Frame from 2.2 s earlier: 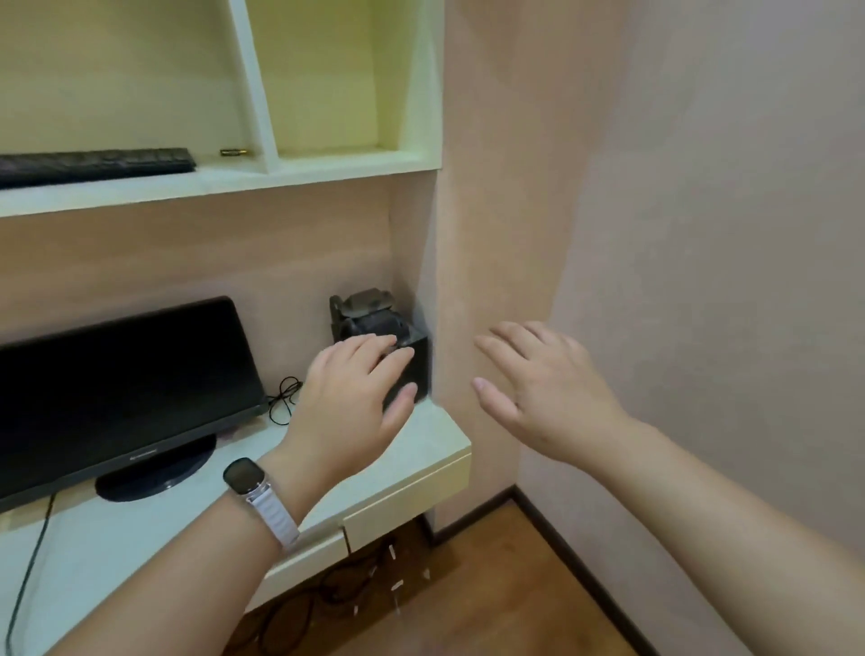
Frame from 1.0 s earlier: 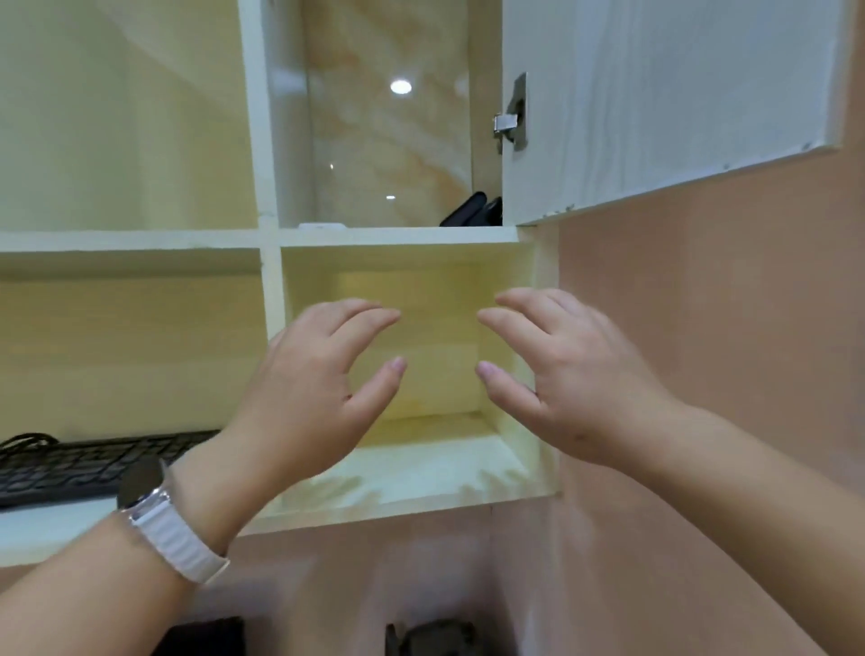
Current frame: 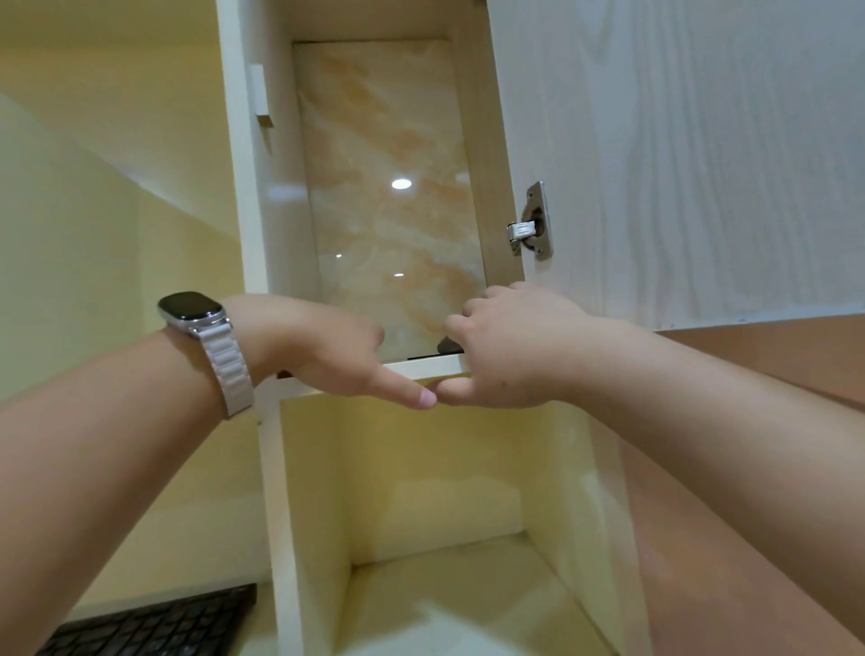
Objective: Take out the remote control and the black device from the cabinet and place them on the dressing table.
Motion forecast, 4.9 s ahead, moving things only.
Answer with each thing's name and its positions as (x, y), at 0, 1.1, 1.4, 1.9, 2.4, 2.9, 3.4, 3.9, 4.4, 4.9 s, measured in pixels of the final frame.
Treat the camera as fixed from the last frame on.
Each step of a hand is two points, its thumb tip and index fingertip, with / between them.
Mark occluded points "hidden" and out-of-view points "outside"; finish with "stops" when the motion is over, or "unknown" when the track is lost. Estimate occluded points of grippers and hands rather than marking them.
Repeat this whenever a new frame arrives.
white remote with red keypad: hidden hidden hidden (359, 354) (349, 356) (310, 350) (315, 430) (407, 575) outside hidden
flat black power bank: (453, 346) (440, 352) (446, 348) (431, 335) (442, 337) (496, 358) (508, 456) (514, 587) outside hidden
left hand: (436, 405)/(370, 358) (432, 406)/(382, 355) (419, 400)/(396, 335) (373, 371)/(387, 329) (364, 360)/(348, 347) (295, 370)/(274, 367) (303, 480)/(305, 461) (394, 613)/(403, 576) outside unknown
right hand: (424, 389)/(449, 335) (440, 375)/(430, 339) (445, 349)/(435, 329) (457, 325)/(464, 311) (481, 363)/(482, 343) (513, 402)/(519, 372) (486, 464)/(505, 446) (527, 579)/(534, 551) outside unknown

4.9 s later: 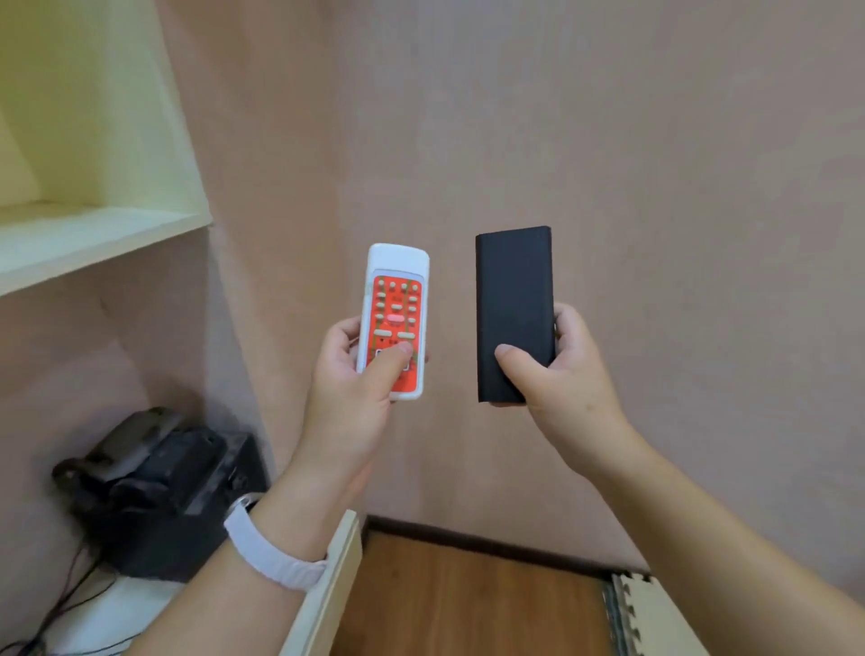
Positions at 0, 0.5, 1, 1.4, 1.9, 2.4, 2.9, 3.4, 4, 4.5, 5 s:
white remote with red keypad: (393, 321) outside outside outside hidden hidden hidden hidden hidden hidden hidden
flat black power bank: (515, 315) outside hidden hidden hidden hidden hidden hidden hidden hidden hidden
left hand: (408, 340)/(386, 318) outside outside outside unknown
right hand: (502, 346)/(515, 315) outside unknown

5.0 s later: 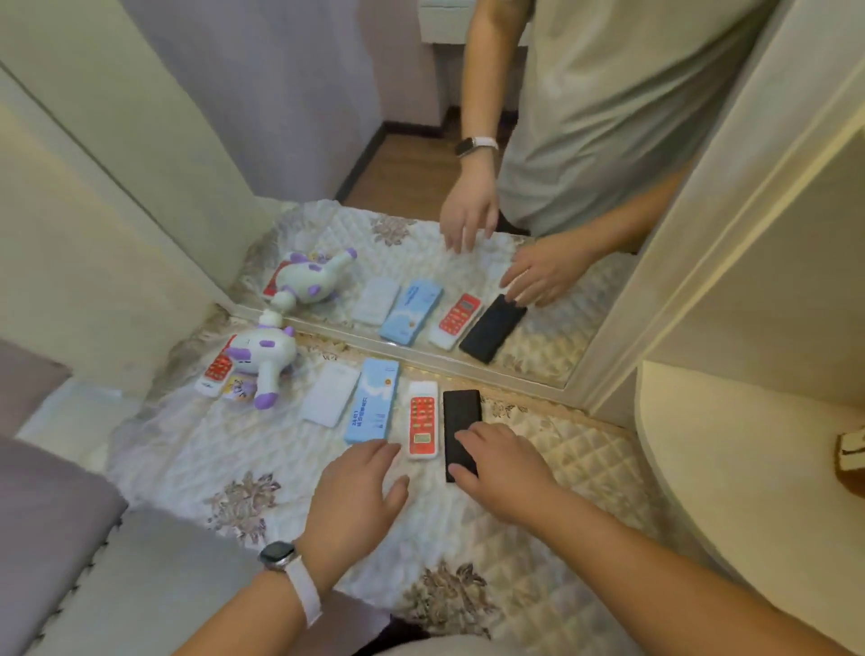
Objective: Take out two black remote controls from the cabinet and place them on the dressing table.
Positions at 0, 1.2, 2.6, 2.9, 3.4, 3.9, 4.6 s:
left hand: (406, 482)/(396, 458) outside unknown
right hand: (452, 460)/(456, 430) outside unknown

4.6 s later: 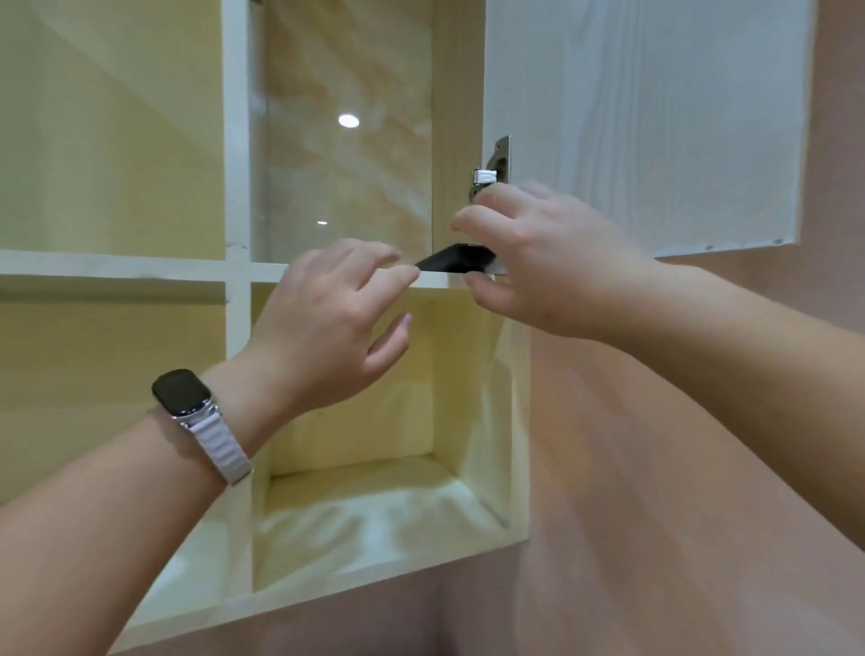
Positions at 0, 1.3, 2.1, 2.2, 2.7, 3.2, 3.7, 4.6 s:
large glossy black remote: (457, 258) (464, 256) (553, 413) (561, 415) (558, 422) (542, 433) (513, 455) (564, 580)
slim black remote: hidden (455, 269) (455, 269) (455, 269) (449, 267) (422, 262) (344, 254) (366, 466)
left hand: (402, 313)/(400, 272) (397, 297)/(392, 279) (441, 266)/(465, 247) (440, 270)/(469, 257) (427, 270)/(469, 279) (417, 282)/(438, 273) (319, 259)/(323, 258) (375, 528)/(374, 512)
right hand: (471, 271)/(473, 237) (514, 304)/(508, 288) (538, 456)/(535, 430) (545, 454)/(542, 433) (543, 458)/(544, 445) (523, 469)/(527, 456) (500, 510)/(494, 485) (554, 638)/(552, 621)

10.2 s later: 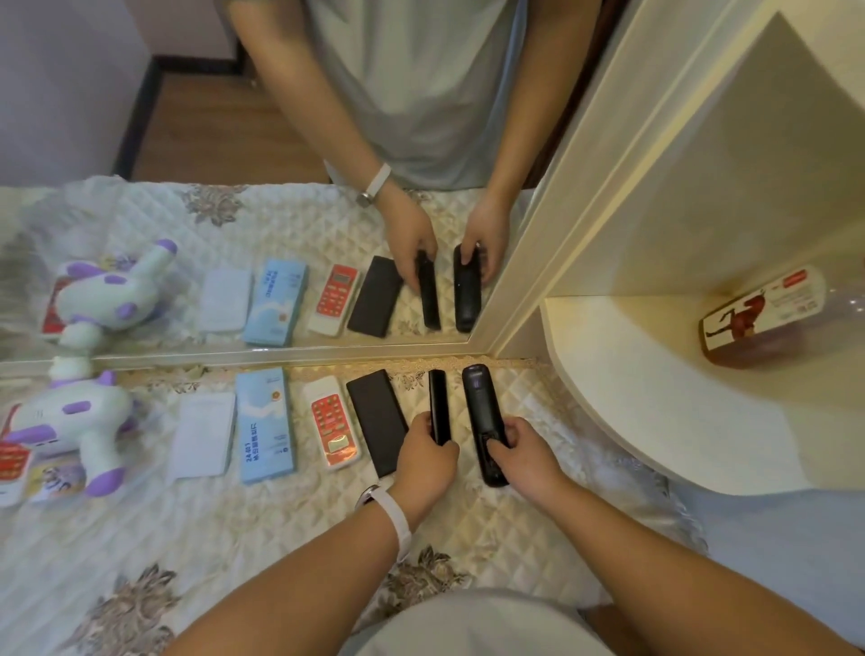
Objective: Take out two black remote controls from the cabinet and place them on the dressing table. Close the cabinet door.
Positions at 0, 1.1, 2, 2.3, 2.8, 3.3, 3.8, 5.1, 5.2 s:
large glossy black remote: (485, 423) (530, 480) hidden hidden hidden hidden hidden hidden hidden
slim black remote: (439, 419) (478, 478) hidden hidden hidden hidden hidden hidden hidden
left hand: (450, 441)/(446, 418) outside unknown
right hand: (490, 442)/(496, 426) (361, 589)/(336, 527) unknown

